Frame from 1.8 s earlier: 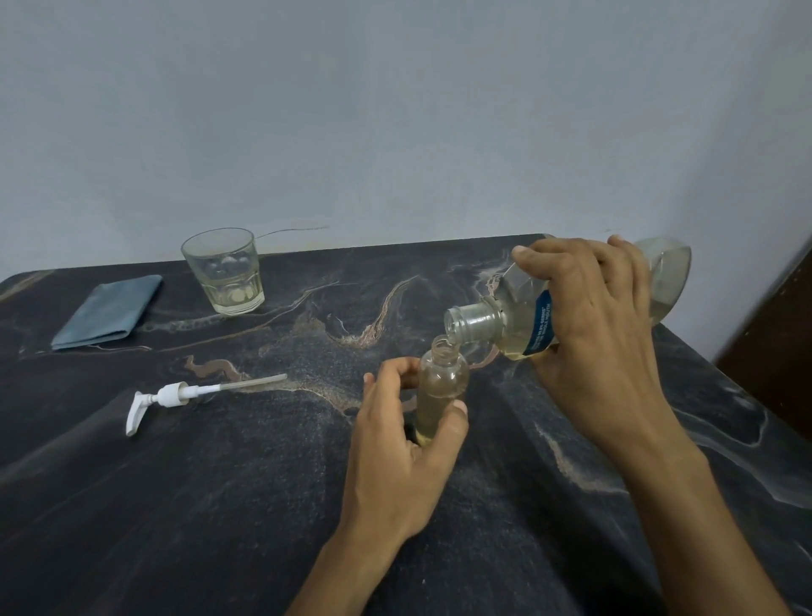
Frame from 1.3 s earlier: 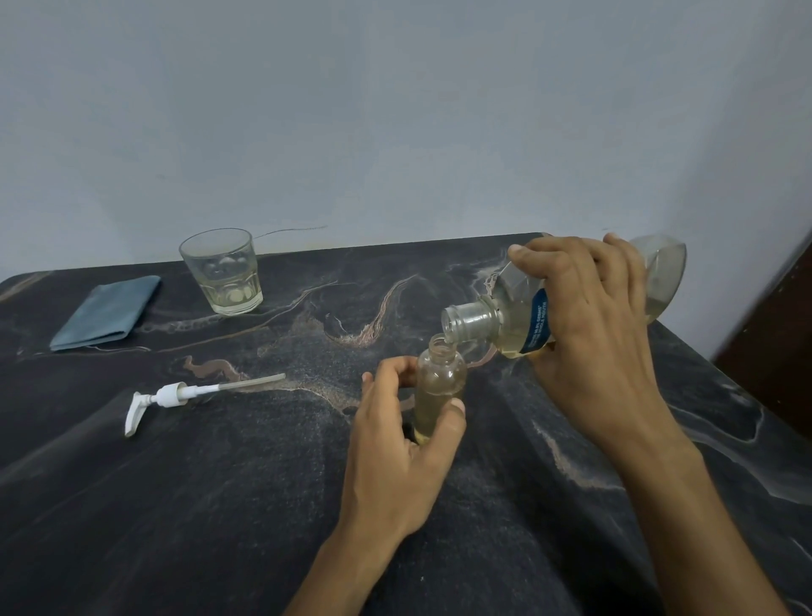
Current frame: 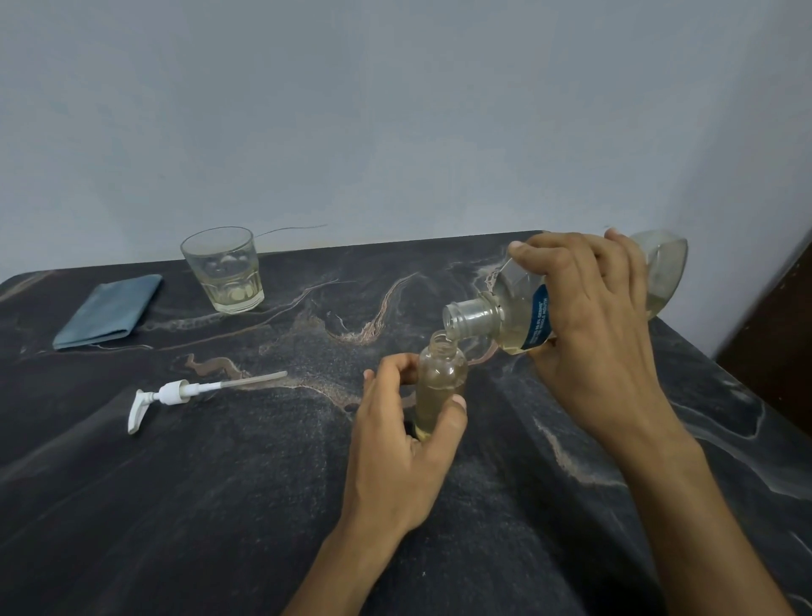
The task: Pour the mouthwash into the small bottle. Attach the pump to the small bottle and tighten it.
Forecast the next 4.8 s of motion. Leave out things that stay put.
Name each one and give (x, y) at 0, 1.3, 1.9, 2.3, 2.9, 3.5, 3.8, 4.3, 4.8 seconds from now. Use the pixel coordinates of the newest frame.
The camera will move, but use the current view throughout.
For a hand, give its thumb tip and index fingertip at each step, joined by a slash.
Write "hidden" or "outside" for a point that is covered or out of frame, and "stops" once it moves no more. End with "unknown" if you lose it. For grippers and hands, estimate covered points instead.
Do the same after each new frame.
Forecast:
Listerine mouthwash bottle: (565, 295) (563, 296) (563, 296) (561, 296) (564, 297) (534, 317) (527, 331) (528, 336) (534, 336)
small clear bottle: (440, 386) (439, 385) (440, 385) (440, 385) (440, 385) (439, 385) (440, 385) (437, 378) (401, 361)
left hand: (465, 396)/(444, 372) (464, 397)/(442, 370) (465, 395)/(445, 371) (465, 393)/(445, 371) (465, 393)/(444, 371) (465, 394)/(445, 368) (464, 393)/(443, 369) (460, 384)/(445, 361) (418, 360)/(407, 335)
right hand: (531, 336)/(516, 245) (529, 338)/(518, 245) (530, 337)/(516, 245) (529, 336)/(515, 245) (527, 343)/(529, 248) (477, 345)/(541, 260) (466, 343)/(540, 242) (473, 339)/(538, 253) (478, 335)/(544, 252)

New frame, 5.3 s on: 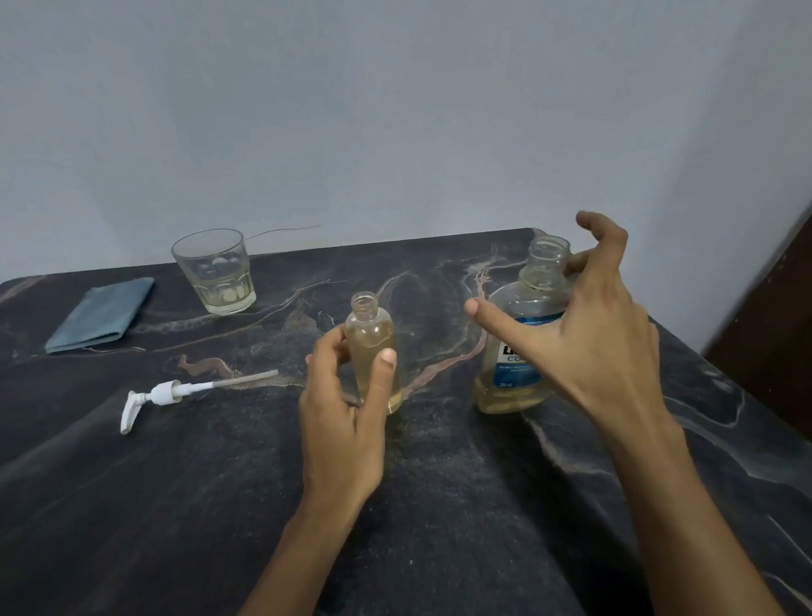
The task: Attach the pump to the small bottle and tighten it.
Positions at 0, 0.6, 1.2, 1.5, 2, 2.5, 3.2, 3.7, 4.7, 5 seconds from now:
small clear bottle: (373, 352) (278, 369) (269, 379) (237, 383) (154, 449) (140, 490) (130, 520) (136, 513) (149, 524) (162, 542)
white pump dispenser top: (174, 391) (174, 391) (174, 391) (174, 391) (174, 391) (174, 391) (173, 394) (138, 227) (50, 400) (151, 452)
left hand: (385, 351)/(374, 328) (290, 359)/(270, 338) (289, 386)/(254, 357) (253, 394)/(210, 361) (179, 460)/(137, 421) (175, 507)/(111, 461) (145, 565)/(100, 479) (156, 567)/(106, 478) (182, 585)/(131, 498) (171, 576)/(157, 492)
right hand: (473, 305)/(578, 212) (553, 263)/(629, 204) (584, 283)/(637, 243) (588, 325)/(640, 292) (453, 365)/(479, 343) (273, 440)/(279, 433) (154, 404)/(149, 391) (19, 236)/(71, 164) outside (72, 512)/(83, 447)

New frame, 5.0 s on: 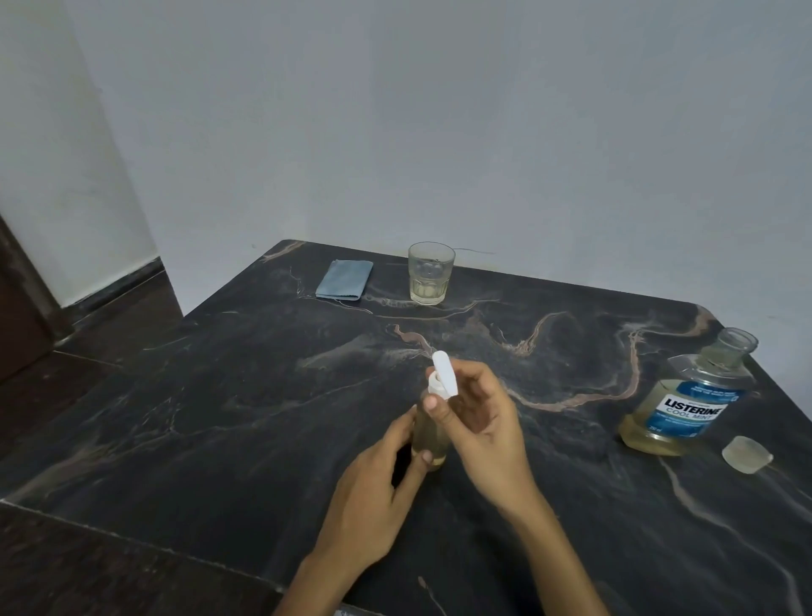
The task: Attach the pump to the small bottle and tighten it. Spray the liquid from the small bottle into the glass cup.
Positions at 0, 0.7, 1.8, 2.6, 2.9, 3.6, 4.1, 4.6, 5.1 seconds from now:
small clear bottle: (430, 432) (468, 444) (469, 444) (464, 443) (466, 444) (479, 444) (532, 443) (540, 431) (541, 426)
white pump dispenser top: (441, 381) (487, 392) (485, 394) (487, 393) (488, 393) (502, 394) (545, 391) stops
left hand: (433, 452)/(430, 404) (483, 462)/(468, 428) (478, 459)/(469, 416) (476, 465)/(474, 430) (478, 462)/(477, 432) (480, 482)/(475, 424) (454, 476)/(449, 449) (404, 307)/(395, 294) (431, 299)/(388, 255)
right hand: (426, 395)/(434, 366) (464, 423)/(490, 381) (459, 418)/(490, 382) (467, 391)/(484, 391) (465, 389)/(485, 390) (478, 404)/(475, 401) (531, 397)/(526, 384) (535, 391)/(532, 377) (543, 390)/(532, 381)

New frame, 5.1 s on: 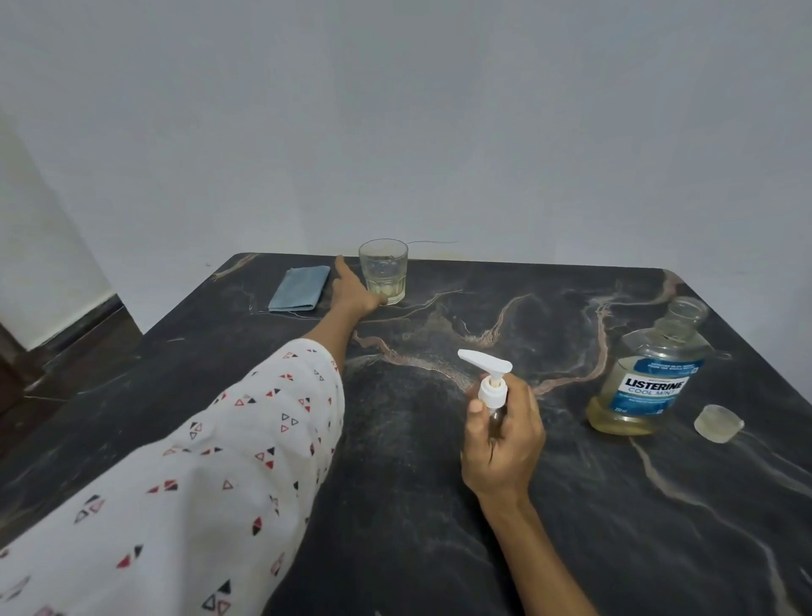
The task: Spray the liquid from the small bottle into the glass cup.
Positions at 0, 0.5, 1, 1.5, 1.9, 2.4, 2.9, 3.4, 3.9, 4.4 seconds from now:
white pump dispenser top: (492, 386) (492, 389) (493, 387) (495, 385) (494, 385) (494, 385) (495, 384) (494, 384) (498, 376) (502, 373)
clear glass cup: (384, 271) (386, 270) (380, 271) (288, 384) (261, 402) (274, 405) (269, 407) (268, 411) (268, 413) (255, 420)
left hand: (387, 299)/(337, 258) (404, 272)/(355, 249) (400, 269)/(357, 245) (328, 406)/(274, 339) (302, 418)/(251, 357) (314, 421)/(263, 365) (312, 423)/(260, 366) (314, 422)/(258, 367) (316, 421)/(258, 366) (311, 426)/(252, 367)
right hand: (488, 389)/(482, 378) (485, 390)/(477, 379) (487, 386)/(474, 384) (488, 387)/(478, 383) (485, 388)/(478, 381) (464, 391)/(480, 378) (447, 399)/(480, 377) (438, 399)/(477, 382) (455, 400)/(475, 367) (459, 402)/(480, 370)

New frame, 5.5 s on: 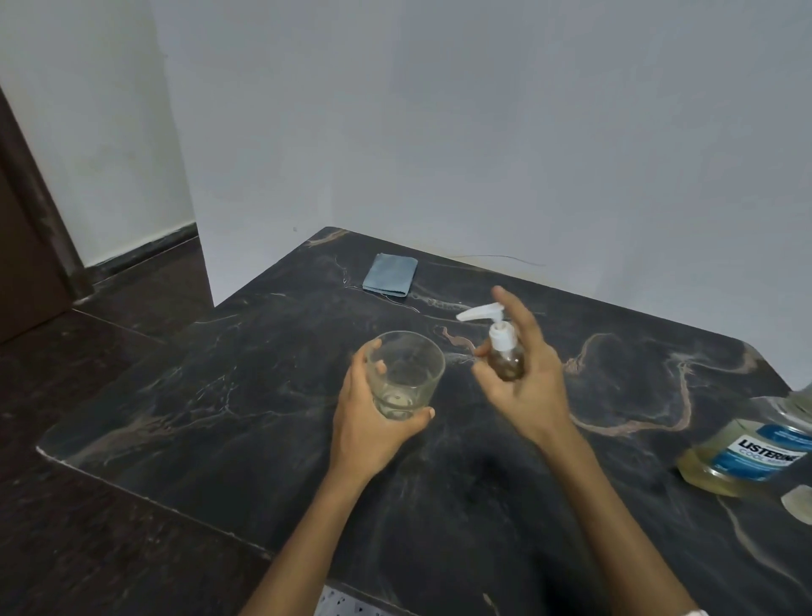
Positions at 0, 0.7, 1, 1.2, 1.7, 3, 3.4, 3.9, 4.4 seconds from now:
small clear bottle: (507, 367) (481, 387) (490, 389) (486, 391) (473, 398) (498, 411) (514, 384) (508, 382) (505, 380)
white pump dispenser top: (501, 331) (475, 355) (484, 357) (480, 362) (461, 368) (501, 343) (478, 323) (463, 331) (461, 335)
left hand: (437, 416)/(388, 341) (440, 417)/(392, 342) (447, 419)/(397, 339) stops
right hand: (478, 360)/(494, 286) (459, 386)/(462, 315) (465, 389)/(471, 315) (466, 392)/(468, 335) (454, 401)/(450, 327) (471, 372)/(498, 321) (469, 366)/(457, 285) (459, 366)/(437, 292) (460, 369)/(437, 319)

